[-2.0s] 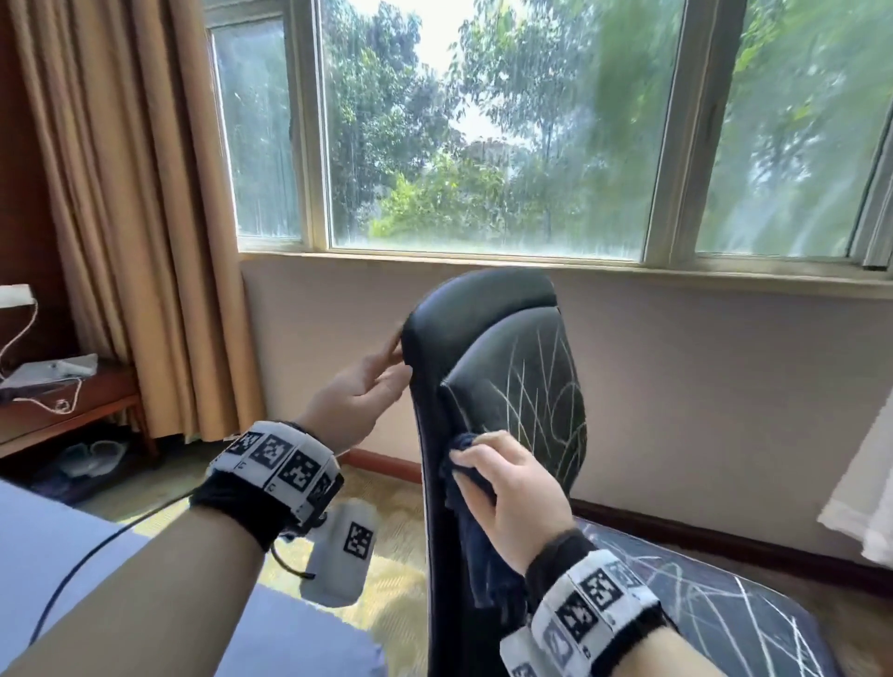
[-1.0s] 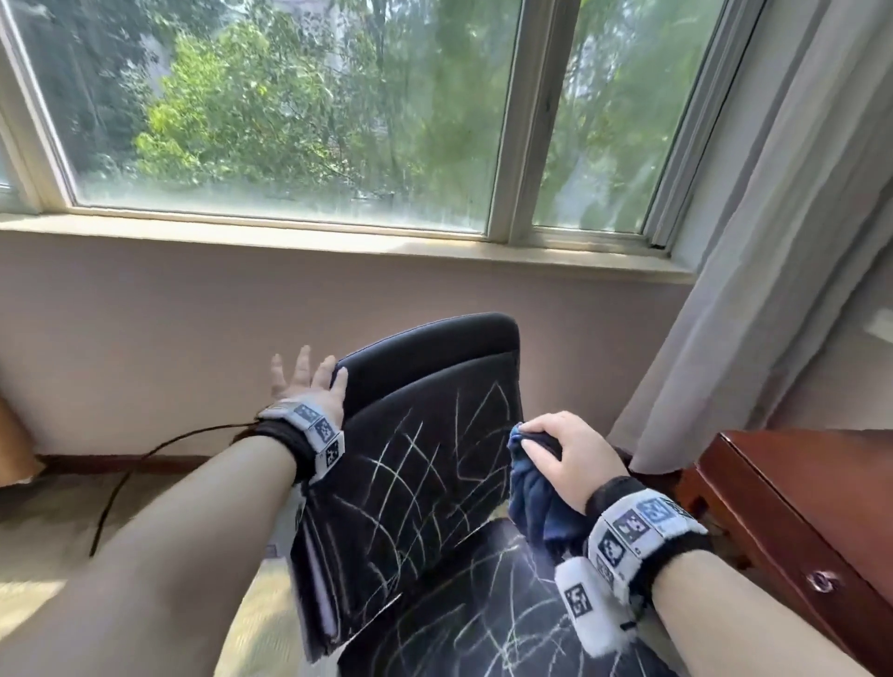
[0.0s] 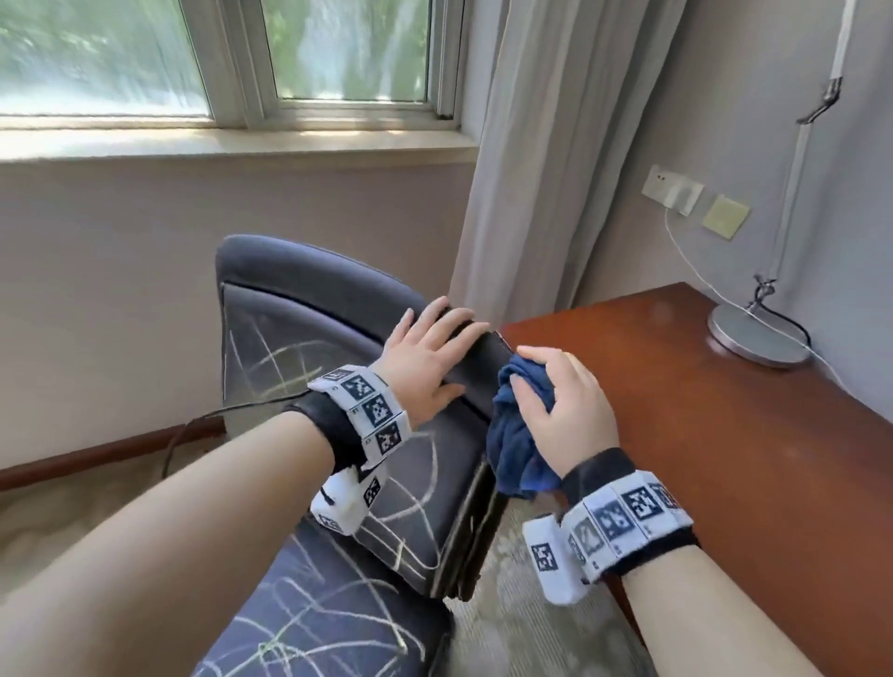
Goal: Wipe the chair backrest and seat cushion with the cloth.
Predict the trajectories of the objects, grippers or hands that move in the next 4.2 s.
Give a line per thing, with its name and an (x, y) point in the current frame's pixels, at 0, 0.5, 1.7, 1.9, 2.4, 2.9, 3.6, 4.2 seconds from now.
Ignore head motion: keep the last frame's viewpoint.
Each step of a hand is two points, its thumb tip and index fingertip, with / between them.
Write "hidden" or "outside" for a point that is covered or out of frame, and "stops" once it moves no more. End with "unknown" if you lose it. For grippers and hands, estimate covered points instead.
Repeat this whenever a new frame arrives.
dark blue cloth: (516, 433) (557, 601) outside outside outside outside outside outside
black swivel chair with chalk scribbles: (335, 468) (336, 591) outside outside outside outside outside outside
left hand: (462, 387)/(488, 322) (496, 493)/(563, 441) outside outside outside outside outside outside
right hand: (515, 381)/(513, 354) (581, 529)/(586, 499) outside outside outside outside outside outside

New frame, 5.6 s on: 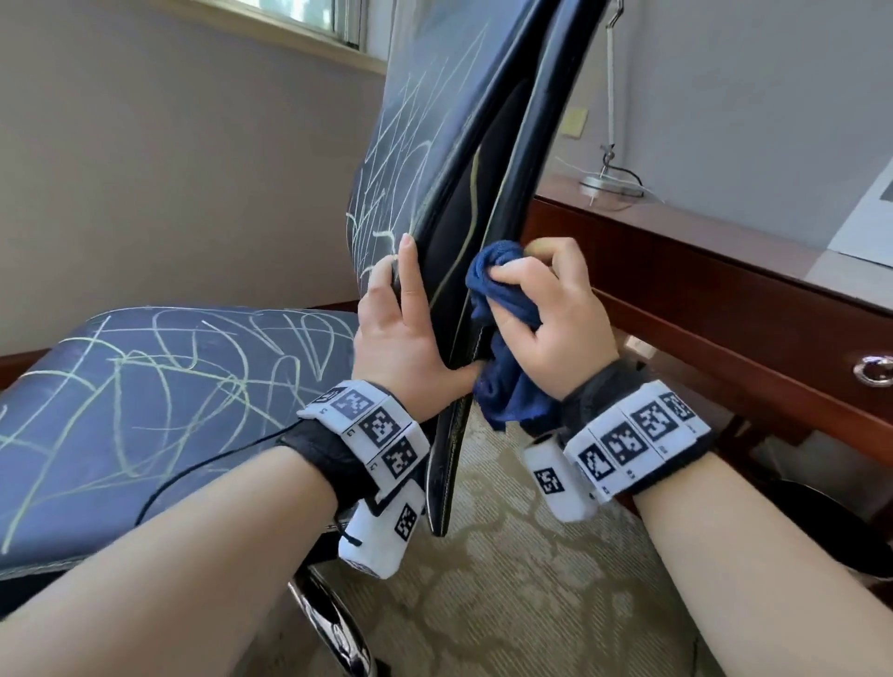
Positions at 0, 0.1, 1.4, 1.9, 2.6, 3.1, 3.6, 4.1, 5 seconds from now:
dark blue cloth: (500, 342) (505, 322) (486, 377) (490, 426) (467, 450) (464, 436) (467, 431) (463, 429) (471, 534)
black swivel chair with chalk scribbles: (377, 251) (384, 236) (405, 291) (387, 365) (421, 276) (410, 263) (404, 270) (409, 270) (393, 326)
left hand: (487, 360)/(404, 235) (456, 364)/(409, 227) (522, 247)/(544, 186) (484, 310)/(512, 293) (481, 353)/(492, 351) (482, 317)/(489, 319) (507, 304)/(490, 318) (501, 300)/(493, 309) (453, 403)/(490, 369)
right hand: (493, 302)/(496, 278) (500, 274)/(526, 244) (484, 341)/(501, 336) (489, 398)/(498, 373) (461, 430)/(478, 425) (465, 411)/(473, 392) (467, 399)/(474, 386) (464, 405)/(476, 399) (470, 509)/(475, 500)

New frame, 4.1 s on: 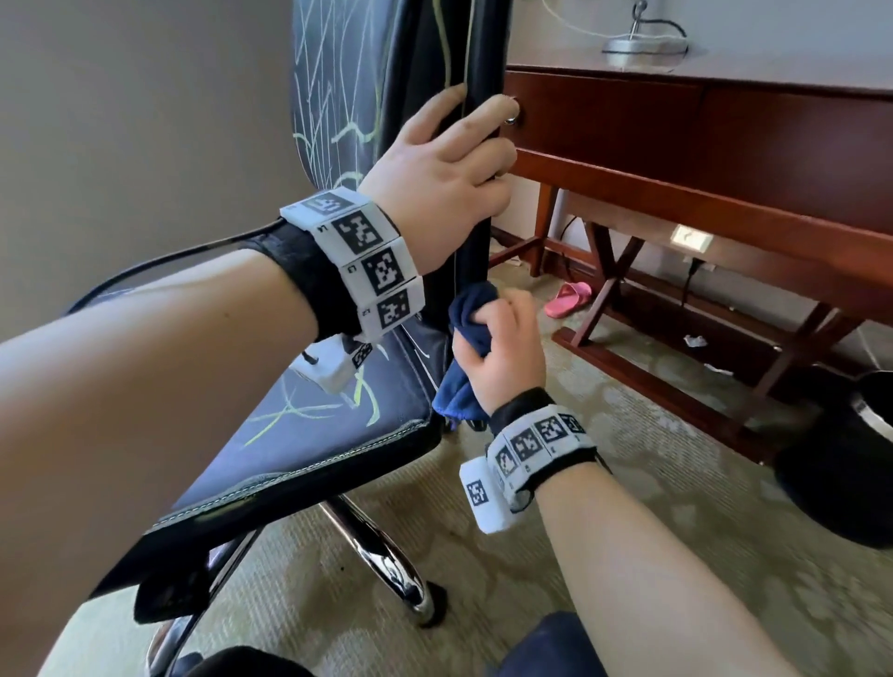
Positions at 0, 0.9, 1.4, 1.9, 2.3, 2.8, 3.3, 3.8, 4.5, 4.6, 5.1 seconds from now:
dark blue cloth: (463, 356) (499, 467) (451, 354) (486, 434) (497, 433) (496, 424) (489, 383) (498, 359) (484, 261) (478, 288) (476, 238)
black swivel chair with chalk scribbles: (356, 167) (360, 252) (340, 279) (323, 281) (331, 286) (335, 284) (337, 279) (332, 280) (336, 273) stops
left hand: (476, 184)/(478, 205) (448, 329)/(490, 283) (384, 467)/(376, 371) (397, 444)/(388, 363) stops
right hand: (462, 328)/(475, 320) (496, 441)/(500, 432) (448, 333)/(454, 316) (487, 396)/(479, 392) (478, 381)/(472, 382) (497, 402)/(483, 394) (475, 326)/(480, 333) (504, 353)/(486, 319) (474, 201)/(479, 157) (471, 235)/(472, 200) (465, 163)/(473, 136)

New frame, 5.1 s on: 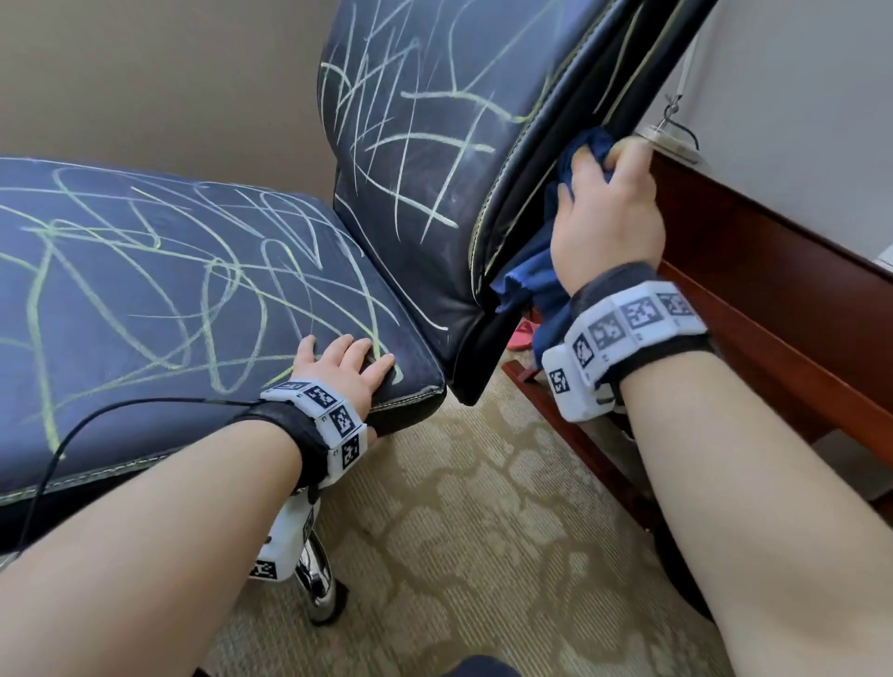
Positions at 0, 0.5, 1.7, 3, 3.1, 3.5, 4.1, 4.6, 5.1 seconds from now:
dark blue cloth: (541, 258) (524, 313) (607, 222) (725, 16) (729, 15) (731, 17) (653, 148) (622, 236) (598, 257)
black swivel chair with chalk scribbles: (384, 237) (380, 242) (463, 110) (480, 78) (480, 78) (481, 40) (482, 37) (483, 82) (478, 94)
left hand: (377, 430)/(392, 347) (373, 431)/(390, 348) (545, 228)/(519, 63) outside outside outside outside outside outside
right hand: (566, 185)/(577, 163) (550, 237)/(554, 226) (644, 138)/(630, 123) outside outside outside (682, 20)/outside (633, 133)/(632, 142) (607, 129)/(603, 118)

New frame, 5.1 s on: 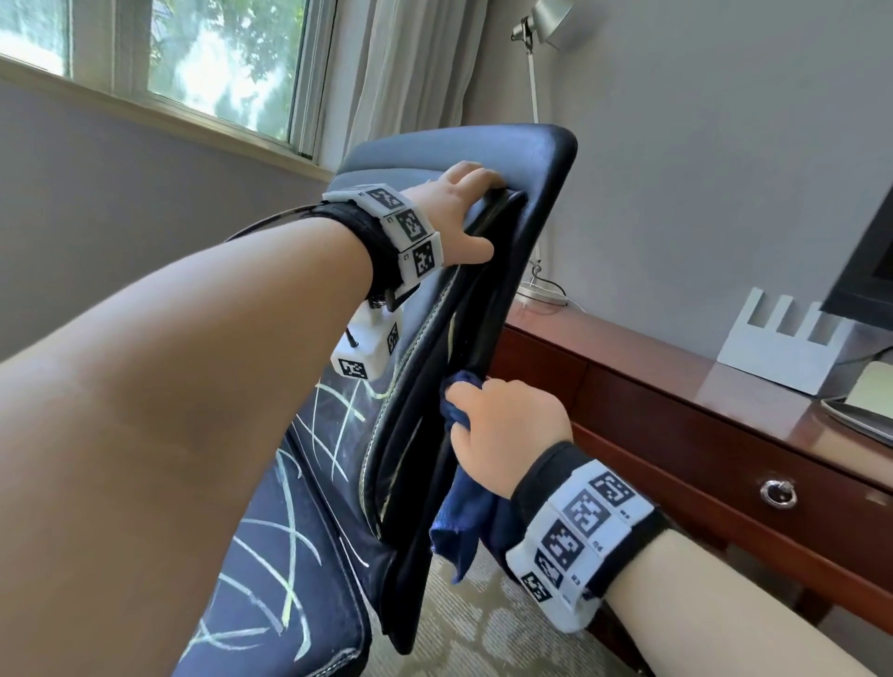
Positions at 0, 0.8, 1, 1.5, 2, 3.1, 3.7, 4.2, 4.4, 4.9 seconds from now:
dark blue cloth: (467, 496) (454, 456) (450, 404) (431, 420) (416, 461) (388, 542) (416, 521) (442, 516) (431, 565) (455, 452)
black swivel chair with chalk scribbles: (342, 440) (321, 427) (323, 426) (327, 429) (321, 431) (321, 442) (319, 429) (319, 427) (321, 424) (299, 403)
left hand: (487, 243)/(498, 178) outside/(309, 590) outside/(310, 591) outside/(309, 591) outside/(308, 592) outside/(312, 589) outside/(316, 584) outside/(318, 581) outside/(321, 578) (330, 495)/(329, 448)
right hand: (450, 403)/(449, 386) (469, 394)/(463, 359) (462, 338)/(477, 299) (442, 351)/(470, 299) (432, 395)/(457, 343) (414, 509)/(395, 457) (433, 517)/(419, 462) (450, 460)/(445, 411) (449, 500)/(436, 458) (479, 430)/(460, 381)

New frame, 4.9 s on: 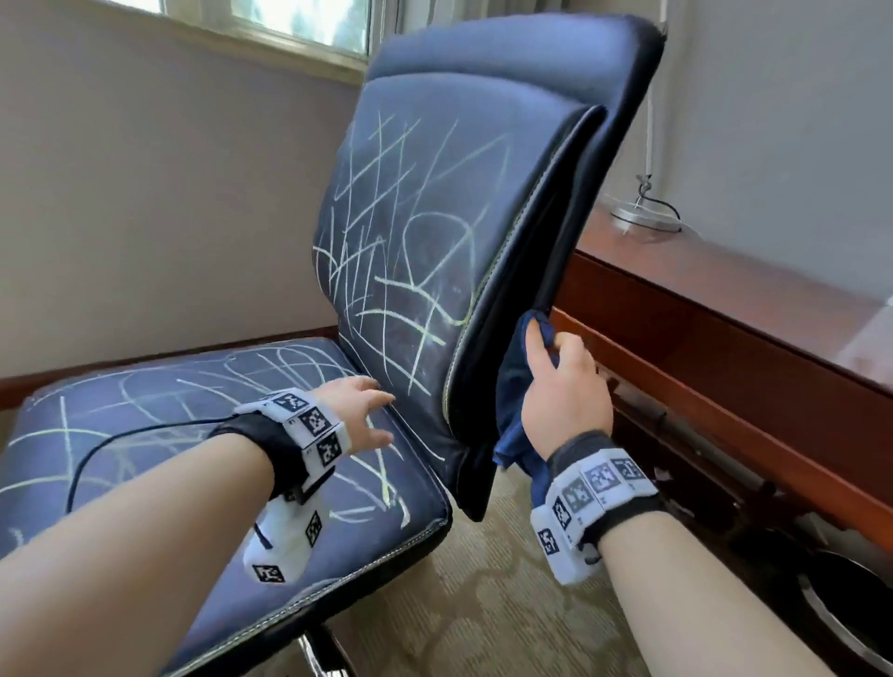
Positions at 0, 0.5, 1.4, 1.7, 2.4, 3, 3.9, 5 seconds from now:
dark blue cloth: (516, 402) (546, 141) (413, 76) (367, 73) outside outside outside outside
black swivel chair with chalk scribbles: (391, 342) (391, 342) (345, 328) (310, 333) (221, 319) (157, 345) (200, 295) (205, 297)
left hand: (394, 431)/(395, 386) (364, 96)/(365, 75) (201, 2)/outside (204, 11)/outside outside outside outside outside
right hand: (544, 381)/(528, 328) (574, 89)/(561, 42) (437, 53)/(435, 23) (387, 48)/(374, 17) outside outside outside outside

